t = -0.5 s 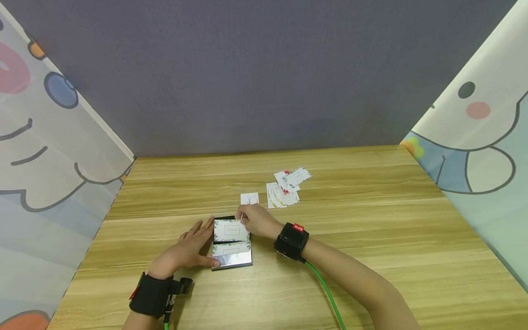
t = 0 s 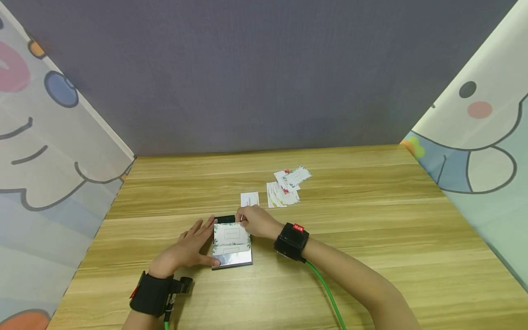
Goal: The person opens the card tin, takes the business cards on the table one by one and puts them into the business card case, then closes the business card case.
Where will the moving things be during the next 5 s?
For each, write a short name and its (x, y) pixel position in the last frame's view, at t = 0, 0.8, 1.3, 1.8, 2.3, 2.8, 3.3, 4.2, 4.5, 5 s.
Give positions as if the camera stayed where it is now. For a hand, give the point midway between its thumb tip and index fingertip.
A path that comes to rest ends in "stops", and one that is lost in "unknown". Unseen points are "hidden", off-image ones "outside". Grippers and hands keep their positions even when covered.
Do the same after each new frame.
white business card with green leafy border: (231, 235) (230, 245) stops
right hand: (236, 227) (235, 242) (235, 247) (234, 244) (241, 222) (241, 217) (250, 220) (259, 216) (259, 211) (259, 204)

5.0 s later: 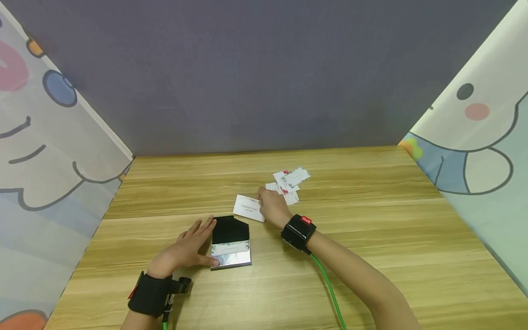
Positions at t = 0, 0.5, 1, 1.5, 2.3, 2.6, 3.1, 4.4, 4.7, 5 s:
white business card with gold swoosh: (249, 208) (236, 219) (230, 230) (230, 241) (229, 246) stops
white business card with gold swoosh: (270, 197) (270, 197) (270, 197) (270, 197) (270, 197) (270, 197) (270, 197) (269, 194) (262, 197) (256, 202)
white business card with red decorations: (284, 182) (284, 182) (284, 182) (284, 182) (284, 182) (284, 182) (284, 182) (284, 182) (278, 181) (274, 186)
right hand: (258, 204) (245, 214) (236, 224) (235, 231) (235, 244) (233, 246) (231, 245) (269, 202) (262, 206) (256, 212)

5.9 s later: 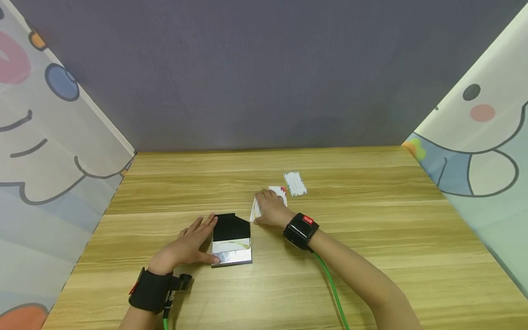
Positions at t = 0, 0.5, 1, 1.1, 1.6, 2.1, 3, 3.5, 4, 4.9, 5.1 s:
white business card with gold swoosh: (258, 211) (261, 212) (258, 210) (258, 210) (257, 211) (256, 211) (259, 207) (255, 204) (248, 205) (233, 227) (233, 230)
white business card with red decorations: (279, 193) (279, 191) (280, 194) (281, 195) (281, 194) (281, 199) (295, 204) stops
right hand: (253, 211) (259, 215) (254, 212) (253, 211) (254, 214) (251, 210) (257, 207) (255, 197) (246, 199) (226, 221) (226, 224)

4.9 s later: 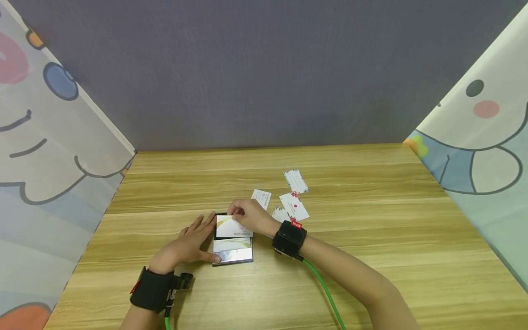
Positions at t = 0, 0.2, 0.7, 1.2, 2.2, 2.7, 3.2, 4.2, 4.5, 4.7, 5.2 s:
white business card with gold swoosh: (233, 226) (234, 229) (232, 231) (232, 238) (230, 245) stops
white business card with leafy corners: (280, 215) (280, 215) (280, 215) (280, 215) (280, 215) (280, 215) (280, 215) (280, 215) (280, 215) (278, 231) (281, 231)
right hand: (227, 221) (226, 223) (224, 224) (225, 231) (225, 244) (226, 240) (245, 214) (259, 206) (258, 206) (257, 207) (259, 211)

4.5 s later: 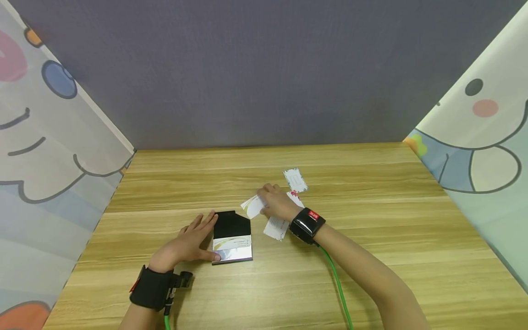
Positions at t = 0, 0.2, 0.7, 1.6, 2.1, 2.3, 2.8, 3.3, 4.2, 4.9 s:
white business card with gold swoosh: (254, 206) (255, 207) (256, 208) (259, 207) (259, 200) (256, 199) (239, 209) (231, 223) (231, 238) (231, 244)
right hand: (257, 205) (257, 206) (258, 209) (261, 210) (260, 203) (257, 201) (242, 210) (234, 225) (231, 236) (231, 247)

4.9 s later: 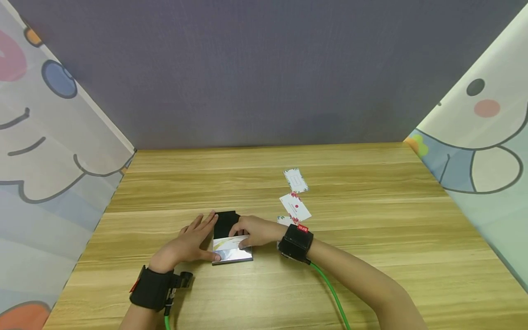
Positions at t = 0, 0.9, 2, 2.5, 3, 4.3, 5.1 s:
white business card with leafy corners: (284, 222) (284, 222) (283, 232) (271, 230) (271, 230) (270, 224) (260, 211)
right hand: (231, 248) (240, 238) (281, 232) (272, 227) (273, 236) (272, 223) (264, 207)

